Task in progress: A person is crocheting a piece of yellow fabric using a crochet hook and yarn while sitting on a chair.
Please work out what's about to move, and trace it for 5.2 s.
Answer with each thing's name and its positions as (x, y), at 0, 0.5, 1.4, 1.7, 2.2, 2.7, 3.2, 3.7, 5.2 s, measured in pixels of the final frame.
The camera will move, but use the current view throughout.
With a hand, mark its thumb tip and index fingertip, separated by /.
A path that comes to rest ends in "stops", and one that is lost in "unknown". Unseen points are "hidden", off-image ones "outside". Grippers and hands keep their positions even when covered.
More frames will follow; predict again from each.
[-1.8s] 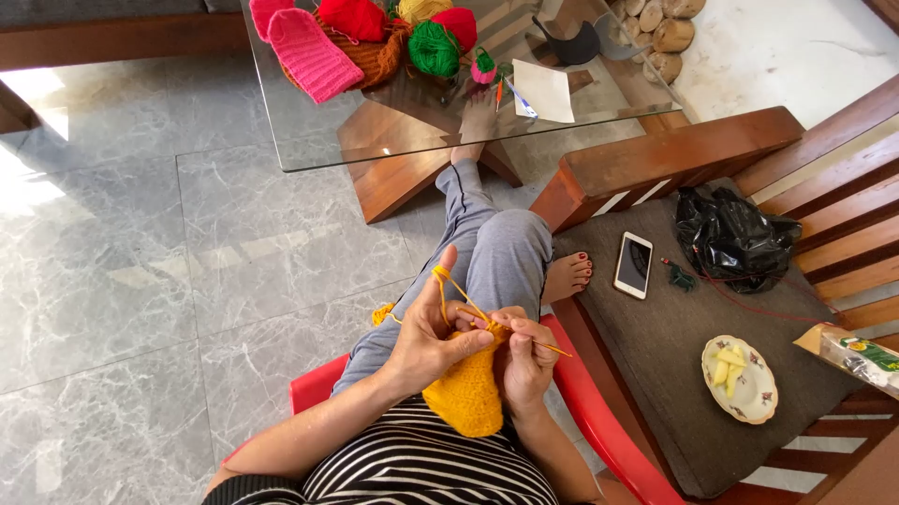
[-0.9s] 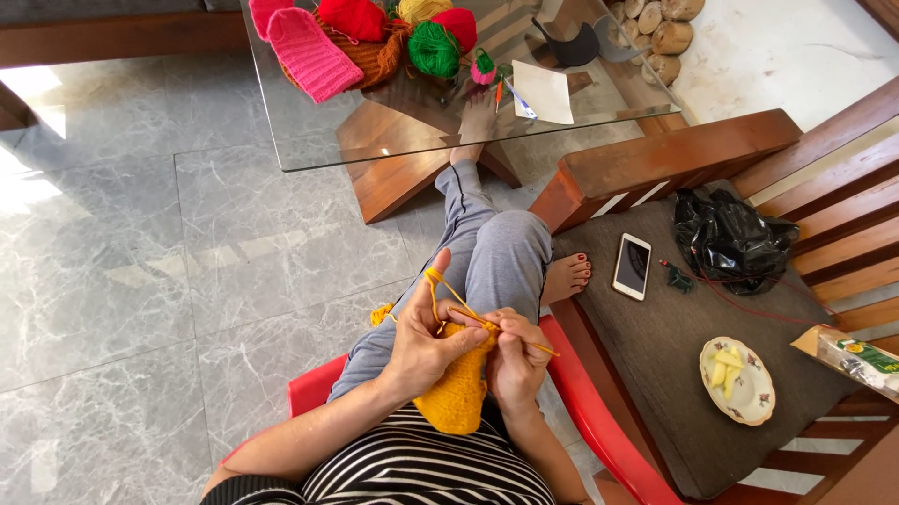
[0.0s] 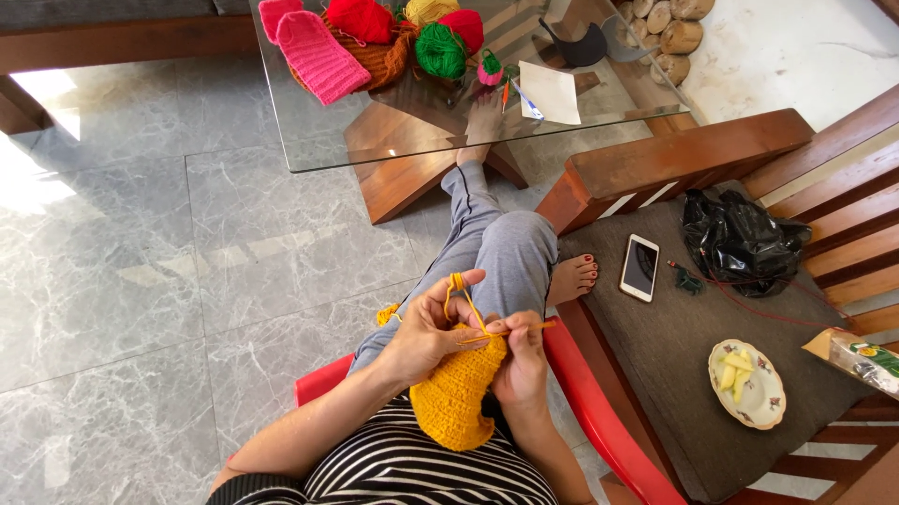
yellow crocheted fabric: (455, 393) (454, 385) (448, 377) (444, 377) (436, 387) (422, 387) (434, 384) (421, 393) (443, 385)
orange crochet hook: (508, 331) (499, 346) (519, 356) (516, 362) (524, 375) (527, 388) (528, 383) (528, 391) (524, 374)
left hand: (488, 343)/(477, 271) (485, 326)/(454, 253) (469, 320)/(453, 250) (467, 317)/(456, 255) (464, 330)/(483, 290) (459, 332)/(481, 299) (473, 341)/(474, 265) (474, 350)/(484, 277) (475, 330)/(470, 261)
right hand: (522, 325)/(513, 325) (492, 343)/(490, 336) (521, 354)/(512, 351) (522, 374)/(516, 363) (527, 386)/(521, 381) (528, 398)/(523, 394) (533, 377)/(525, 384) (532, 391)/(528, 399) (524, 379)/(518, 371)

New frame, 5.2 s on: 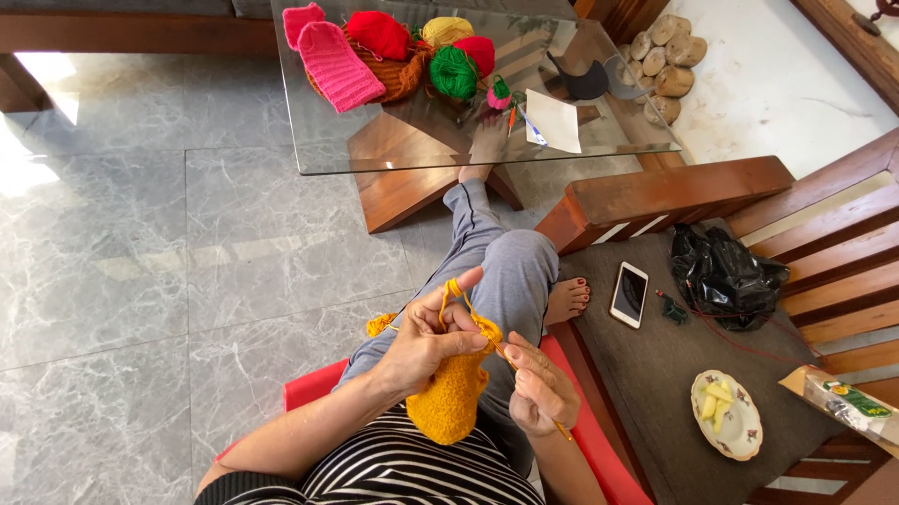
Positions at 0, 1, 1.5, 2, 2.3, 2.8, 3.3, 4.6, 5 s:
yellow crocheted fabric: (449, 391) (446, 387) (430, 387) (415, 398) (416, 398) (417, 398) (420, 400) (460, 387) (451, 387)
orange crochet hook: (528, 386) (516, 390) (509, 391) (535, 395) (534, 393) (538, 392) (534, 392) (534, 344) (514, 352)
left hand: (485, 339)/(482, 272) (480, 334)/(482, 288) (470, 335)/(477, 294) (471, 358)/(492, 310) (460, 366)/(497, 327) (460, 364)/(487, 328) (460, 362)/(491, 333) (493, 349)/(477, 267) (500, 352)/(483, 272)
right hand: (529, 391)/(523, 382) (513, 396)/(511, 388) (505, 393)/(507, 394) (536, 400)/(529, 396) (538, 392)/(529, 395) (540, 397)/(529, 395) (544, 410)/(525, 396) (541, 339)/(528, 336) (497, 349)/(497, 354)

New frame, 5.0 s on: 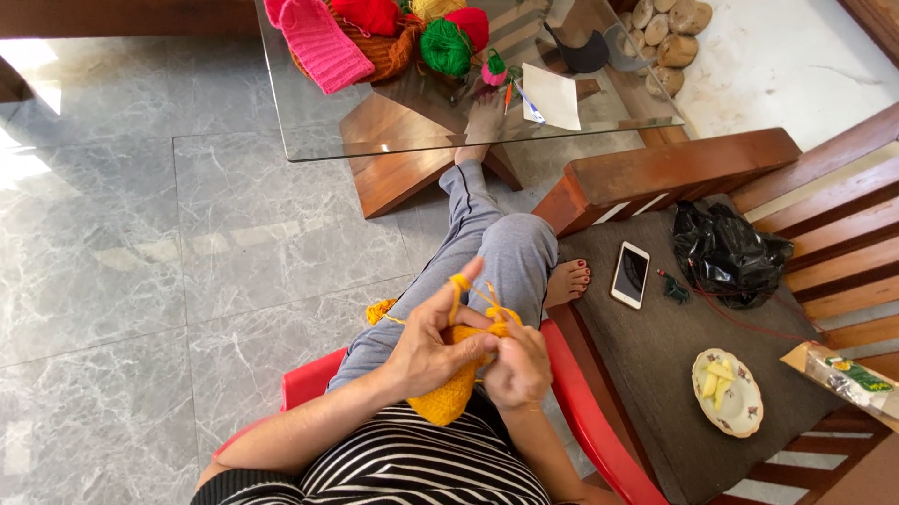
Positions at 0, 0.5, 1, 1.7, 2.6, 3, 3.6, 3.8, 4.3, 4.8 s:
yellow crocheted fabric: (448, 379) (460, 384) (448, 384) (438, 353) (443, 389) (449, 386) (455, 381) (449, 378) (451, 376) (447, 388)
orange crochet hook: (513, 341) (530, 326) (546, 336) (520, 372) (547, 351) (514, 351) (533, 341) (505, 347) (545, 355) (550, 360)
left hand: (498, 343)/(479, 260) (484, 351)/(498, 277) (475, 349)/(496, 293) (458, 317)/(460, 320) (472, 338)/(489, 315) (487, 338)/(492, 327) (493, 343)/(485, 262) (491, 333)/(480, 265) (481, 332)/(486, 275) (479, 337)/(478, 333)
right hand: (495, 339)/(495, 344) (561, 325)/(539, 326) (565, 331)/(547, 333) (503, 363)/(505, 350) (558, 345)/(544, 344) (494, 349)/(501, 343) (524, 333)/(527, 331) (492, 333)/(488, 335) (546, 350)/(541, 350) (544, 350)/(547, 351)

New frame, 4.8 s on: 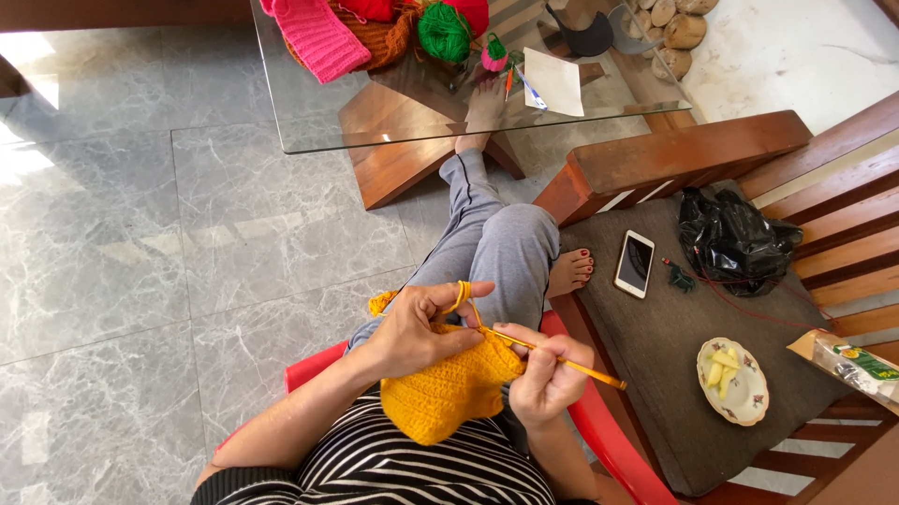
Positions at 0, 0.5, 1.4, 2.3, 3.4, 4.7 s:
yellow crocheted fabric: (445, 384) (451, 381) (455, 380) (422, 379) (498, 380) (437, 378)
orange crochet hook: (551, 355) (533, 367) (521, 337) (525, 386) (566, 326) (540, 358)
left hand: (478, 333)/(477, 328) (452, 324)/(446, 329) (490, 331)/(481, 267) (458, 334)/(466, 330) (439, 294)/(433, 331) (474, 331)/(464, 237)
right hand: (544, 345)/(547, 346) (513, 353)/(492, 341) (513, 332)/(510, 326) (508, 381)/(503, 375) (582, 324)/(568, 323) (537, 354)/(532, 350)

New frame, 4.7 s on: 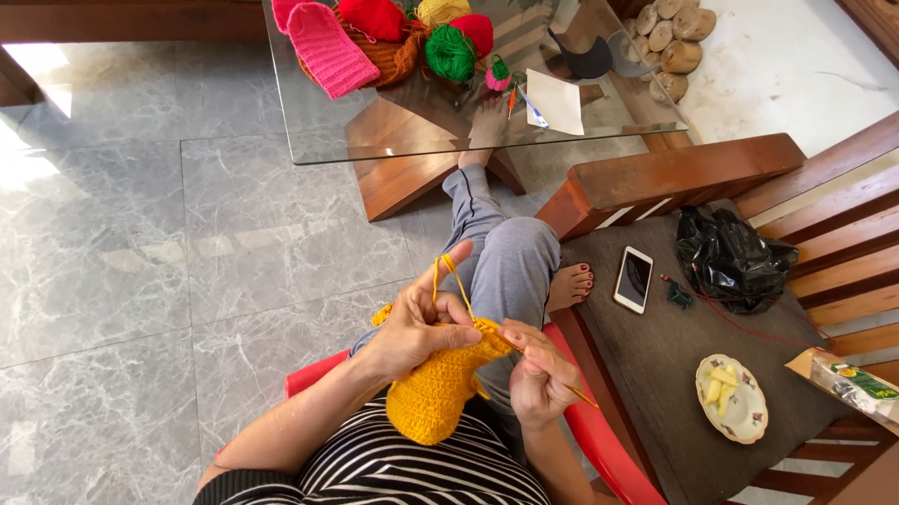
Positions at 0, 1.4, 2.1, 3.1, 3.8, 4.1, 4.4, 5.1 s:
yellow crocheted fabric: (440, 383) (431, 394) (438, 384) (438, 388) (447, 378) stops
orange crochet hook: (541, 365) (547, 362) (541, 356) (538, 360) (529, 345) (527, 349) (524, 359) (541, 367)
left hand: (477, 336)/(469, 246) (473, 364)/(498, 291) (489, 356)/(484, 260) (491, 351)/(483, 258) (480, 347)/(474, 260) (489, 338)/(457, 243) (488, 325)/(464, 252) (480, 318)/(477, 275)
right hand: (538, 362)/(533, 357) (546, 363)/(540, 361) (547, 358)/(541, 353) (536, 361)/(529, 349) (521, 341)/(513, 337) (522, 341)/(517, 334) (517, 352)/(511, 341) (541, 366)/(533, 361)

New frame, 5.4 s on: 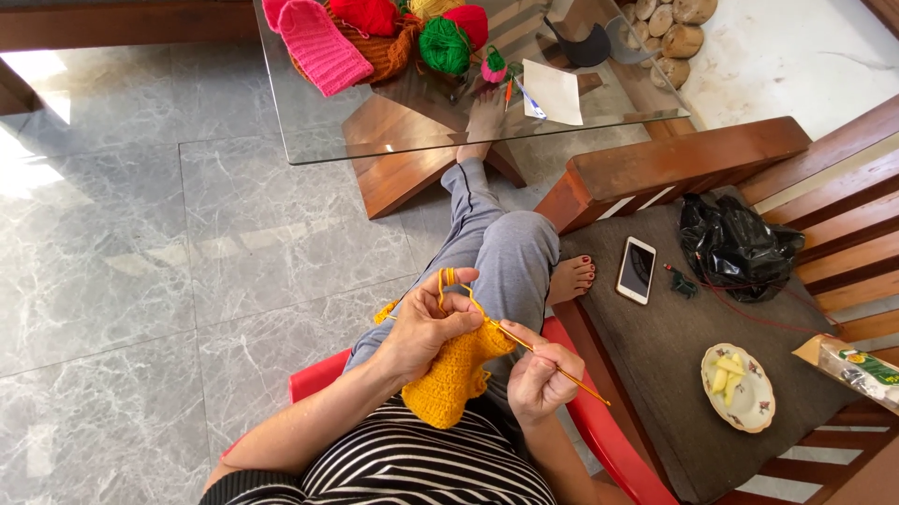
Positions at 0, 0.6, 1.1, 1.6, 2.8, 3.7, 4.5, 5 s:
orange crochet hook: (545, 359) (536, 355) (538, 357) (559, 341) (513, 354) (528, 373) (535, 364) (545, 363)
left hand: (480, 315)/(477, 276) (483, 319)/(489, 302) (491, 331)/(484, 332) (485, 323)/(486, 321) (489, 317)/(487, 314) (478, 315)/(478, 315) (477, 312)/(479, 316) (483, 323)/(493, 319)
right hand: (546, 358)/(538, 351) (534, 356)/(531, 347) (533, 354)/(534, 344) (566, 340)/(557, 334) (504, 352)/(502, 341) (525, 373)/(517, 362) (530, 365)/(526, 355) (536, 359)/(532, 351)

